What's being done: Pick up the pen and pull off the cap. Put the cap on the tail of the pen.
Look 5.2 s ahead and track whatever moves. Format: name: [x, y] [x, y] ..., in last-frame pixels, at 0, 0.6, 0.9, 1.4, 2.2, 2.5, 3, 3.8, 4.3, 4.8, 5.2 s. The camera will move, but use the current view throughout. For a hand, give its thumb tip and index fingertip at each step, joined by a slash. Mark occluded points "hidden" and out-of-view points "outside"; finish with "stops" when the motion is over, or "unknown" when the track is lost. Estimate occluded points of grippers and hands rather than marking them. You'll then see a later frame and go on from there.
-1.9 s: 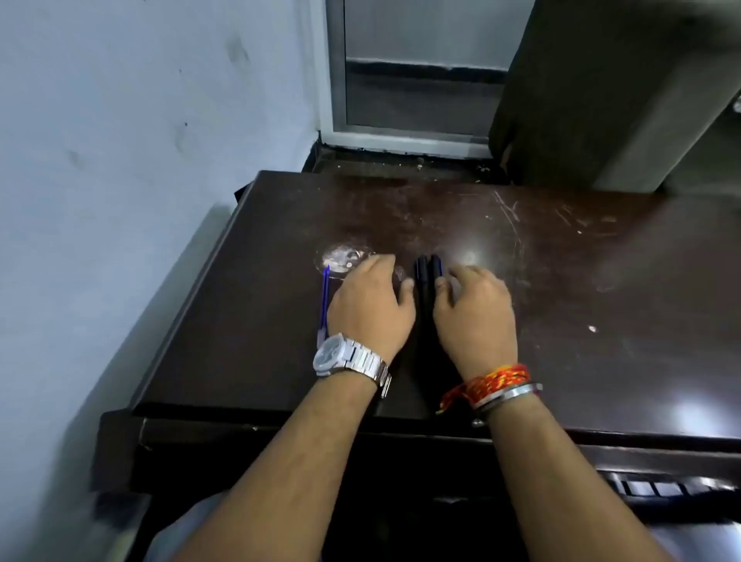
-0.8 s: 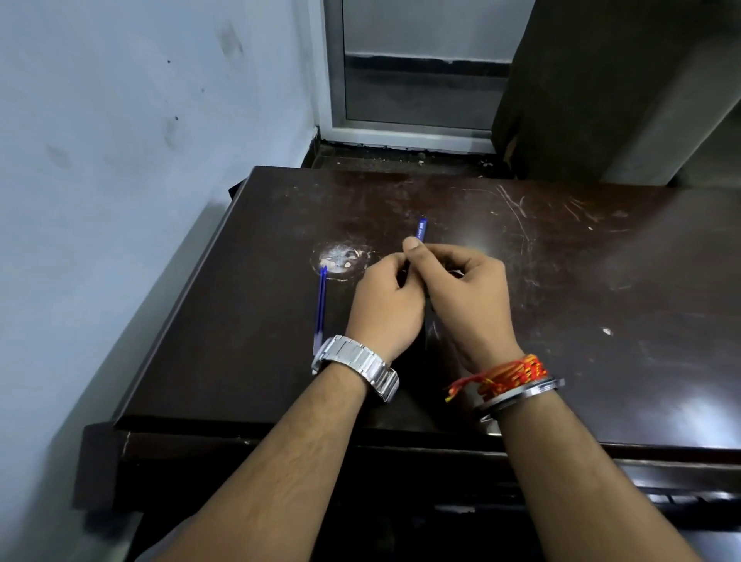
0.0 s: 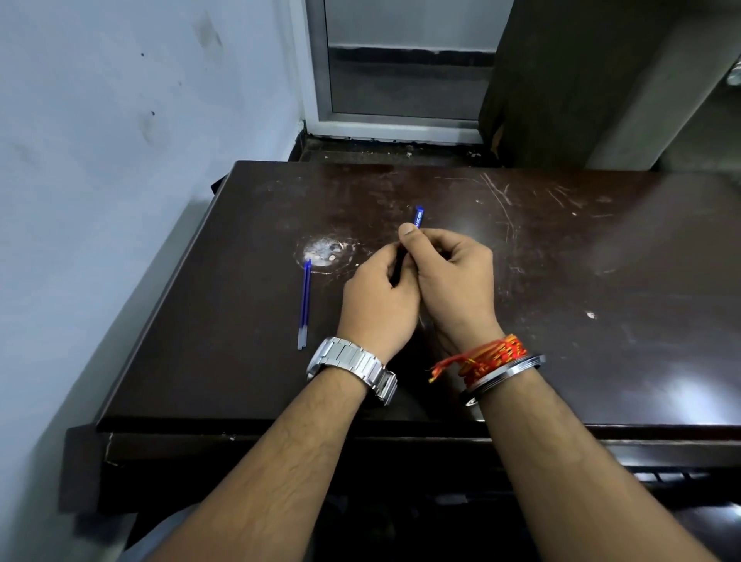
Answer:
black pen barrel: [397, 271] [394, 290] [406, 296] [407, 279] [412, 277] stops
black pen cap with blue clip: [417, 220] [450, 268] [453, 274] hidden hidden hidden hidden hidden hidden hidden hidden
black pen grip section with blue tip: hidden [393, 246] [414, 249] [412, 241] [419, 242] stops
left hand: [413, 249]/[424, 251] [406, 267]/[404, 277] [423, 272]/[407, 268] [419, 276]/[415, 268] [421, 276]/[417, 263] stops
right hand: [406, 224]/[398, 252] [447, 273]/[450, 289] [457, 243]/[460, 267] [401, 247]/[406, 259] [415, 248]/[417, 234] [417, 245]/[422, 230] [412, 235]/[422, 232] [422, 249]/[422, 233] [410, 241]/[423, 232] [418, 248]/[422, 233] [420, 246]/[423, 233]

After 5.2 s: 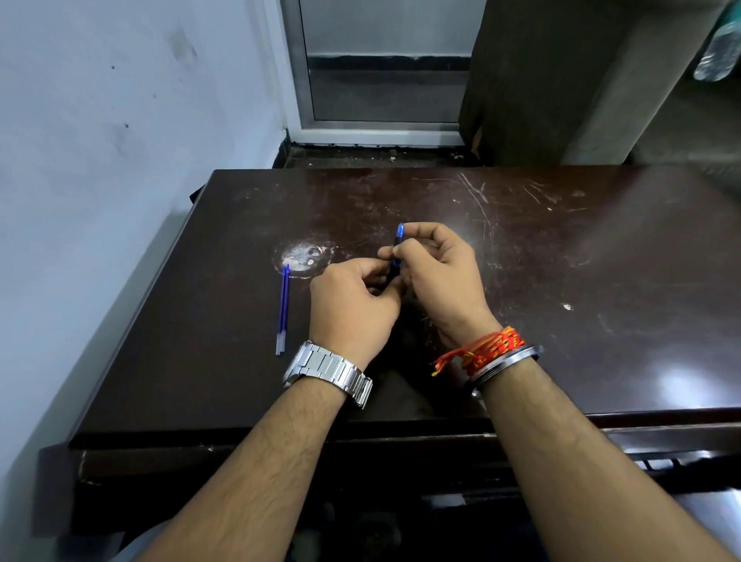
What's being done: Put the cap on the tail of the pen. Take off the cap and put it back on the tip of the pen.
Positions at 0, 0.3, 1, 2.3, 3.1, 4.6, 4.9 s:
black pen grip section with blue tip: [398, 240] [397, 238] [396, 239] [399, 238] [424, 213] hidden hidden
blue ink refill: hidden hidden hidden hidden [410, 256] [398, 264] [395, 265]
left hand: [402, 277]/[397, 262] [400, 276]/[395, 264] [400, 276]/[397, 268] [402, 277]/[397, 268] [411, 283]/[411, 273] [410, 279]/[403, 277] [404, 282]/[398, 275]
right hand: [395, 247]/[397, 233] [391, 248]/[401, 231] [391, 248]/[405, 228] [386, 243]/[399, 233] [421, 221]/[435, 212] [450, 250]/[452, 267] [391, 243]/[398, 272]

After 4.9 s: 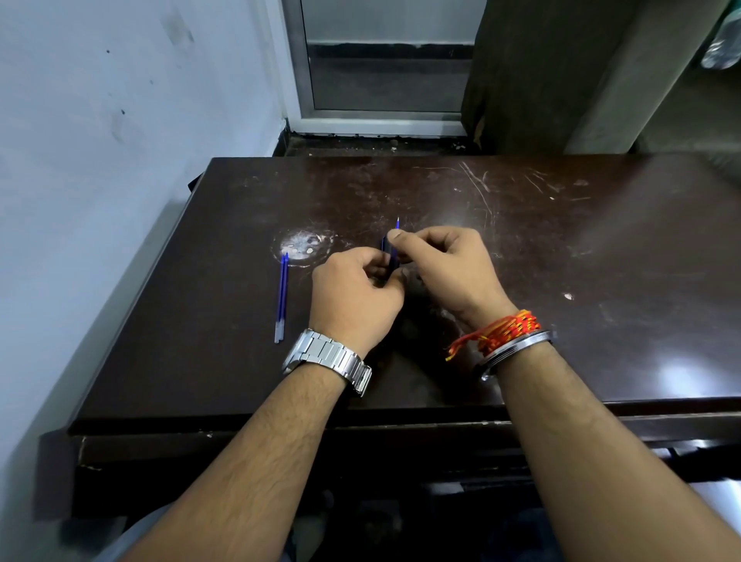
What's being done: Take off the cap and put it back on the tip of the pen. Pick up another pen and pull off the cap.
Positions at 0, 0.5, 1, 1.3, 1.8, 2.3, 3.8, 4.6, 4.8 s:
black pen barrel: [390, 273] [395, 279] [376, 278] [375, 278] [374, 278] [375, 277] hidden [351, 262] [354, 277]
blue ink refill: [395, 253] [420, 240] [428, 280] [420, 291] [423, 287] [425, 287] hidden [424, 285] [424, 285]
blue ink refill: [282, 298] [282, 298] [282, 298] [282, 298] [282, 298] [282, 298] [285, 282] [384, 281] [406, 247]
blue ink refill: [279, 298] [279, 298] [279, 298] [279, 298] [279, 298] [279, 298] [283, 282] [310, 266] [318, 262]
left hand: [404, 270]/[398, 263] [409, 275]/[411, 273] [383, 268]/[383, 284] [384, 269]/[385, 278] [385, 269]/[388, 276] [385, 268]/[388, 275] [282, 279]/[266, 281] [383, 272]/[373, 290] [363, 275]/[383, 270]
right hand: [390, 231]/[397, 260] [435, 208]/[429, 221] [420, 247]/[424, 266] [410, 256]/[420, 270] [420, 274]/[424, 277] [419, 265]/[427, 276] [403, 267]/[399, 268] [381, 243]/[377, 264] [418, 211]/[408, 236]

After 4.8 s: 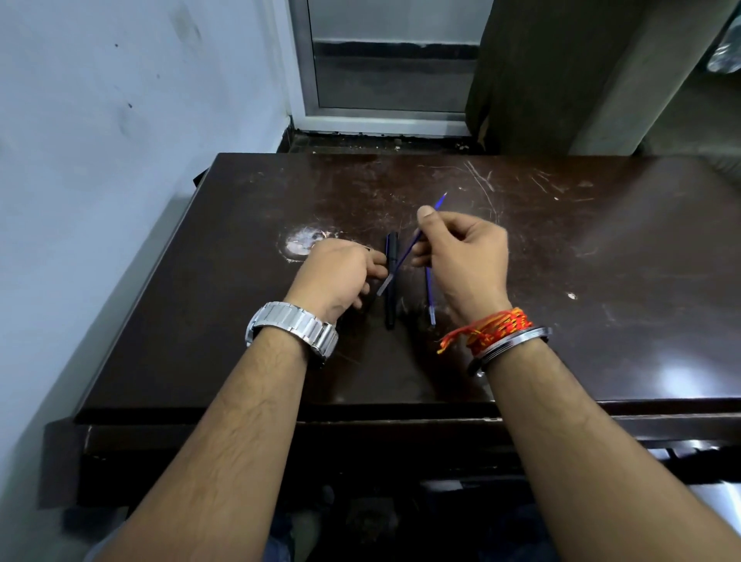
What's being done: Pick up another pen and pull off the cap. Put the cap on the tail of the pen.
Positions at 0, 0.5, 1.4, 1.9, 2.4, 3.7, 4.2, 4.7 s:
black pen barrel: [359, 273] [365, 309] [372, 283] [369, 283] [374, 285] [392, 304] stops
black pen grip section with blue tip: hidden hidden hidden [454, 261] [458, 257] [428, 197] [431, 195] [414, 210]
blue ink refill: [412, 243] [427, 225] [385, 226] [372, 225] [381, 225] [407, 242] stops
blue ink refill: [323, 257] [341, 247] hidden hidden hidden hidden hidden hidden
left hand: [368, 271]/[388, 266] [379, 299]/[401, 288] [390, 279]/[405, 267] [385, 270]/[392, 253] [395, 271]/[391, 256] [407, 294]/[408, 279] [406, 296]/[407, 280] [403, 290]/[407, 277]
right hand: [424, 208]/[414, 233] [447, 189]/[432, 209] [378, 223]/[378, 248] [466, 244]/[456, 248] [462, 252]/[467, 259] [423, 208]/[424, 204] [425, 206]/[426, 203] [414, 220]/[411, 219]

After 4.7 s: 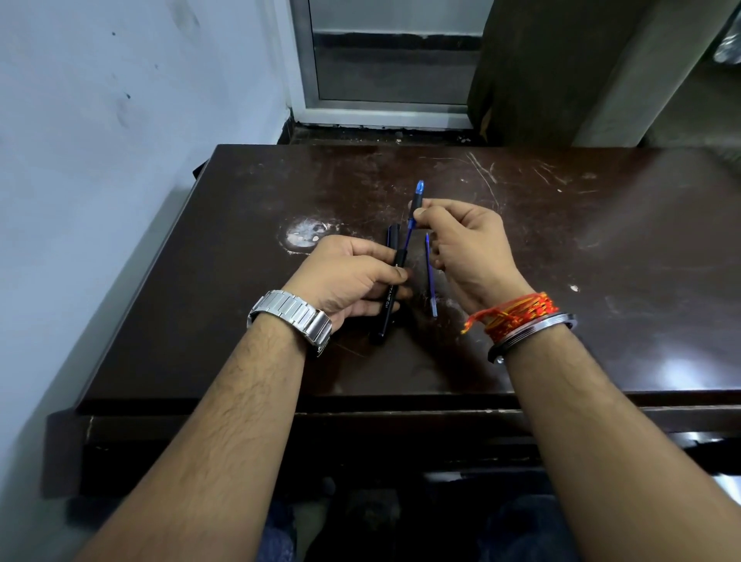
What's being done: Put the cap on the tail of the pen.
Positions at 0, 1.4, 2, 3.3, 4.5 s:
black pen grip section with blue tip: [417, 200] [394, 215] stops
left hand: [405, 282]/[409, 268] [398, 270]/[399, 254] [391, 268]/[407, 254] [401, 258]/[406, 249] [402, 254]/[397, 238]
right hand: [417, 211]/[413, 210] [387, 228]/[401, 235] [390, 216]/[393, 223] [391, 222]/[392, 222] [387, 223]/[390, 221]

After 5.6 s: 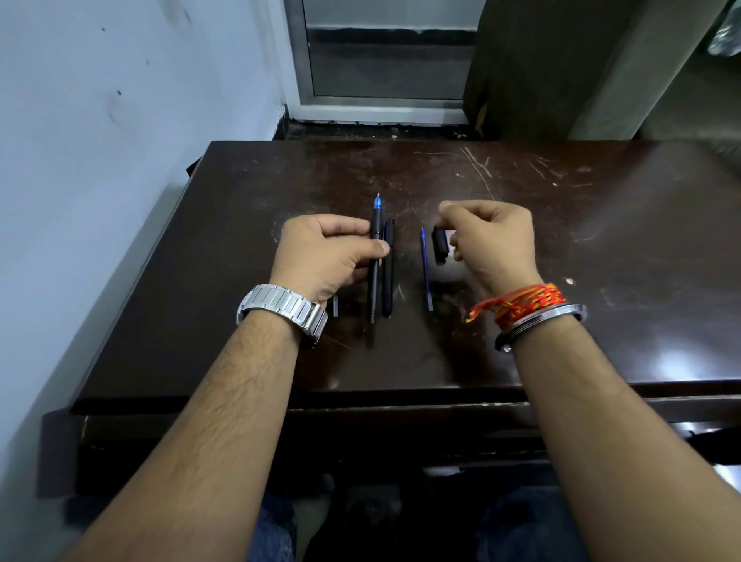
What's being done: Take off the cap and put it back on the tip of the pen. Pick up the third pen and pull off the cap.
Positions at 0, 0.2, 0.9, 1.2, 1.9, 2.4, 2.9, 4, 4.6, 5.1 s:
black pen barrel: [374, 278] [375, 282] [384, 291] [390, 303] [381, 289] [378, 291] [385, 295] [450, 276] [447, 278] [441, 277]
black pen cap with blue clip: [440, 245] [439, 243] [432, 194] [411, 184] [388, 206] [391, 210] [385, 213] [443, 226] [440, 236] [437, 232]
black pen grip section with blue tip: [376, 214] [377, 219] [388, 227] [400, 235] hidden hidden hidden hidden hidden hidden
left hand: [388, 254]/[376, 232] [389, 256]/[375, 236] [395, 263]/[385, 241] [405, 275]/[399, 250] [395, 257]/[385, 232] [398, 260]/[376, 218] [387, 265]/[369, 221] [385, 252]/[367, 244] [390, 263]/[372, 253] [400, 270]/[375, 264]
right hand: [443, 205]/[438, 222] [438, 228]/[437, 226] [436, 203]/[432, 194] [416, 197]/[406, 189] [382, 214]/[397, 175] [372, 219]/[387, 188] [367, 227]/[378, 192] [445, 256]/[449, 259] [442, 259]/[460, 256] [427, 241]/[441, 252]

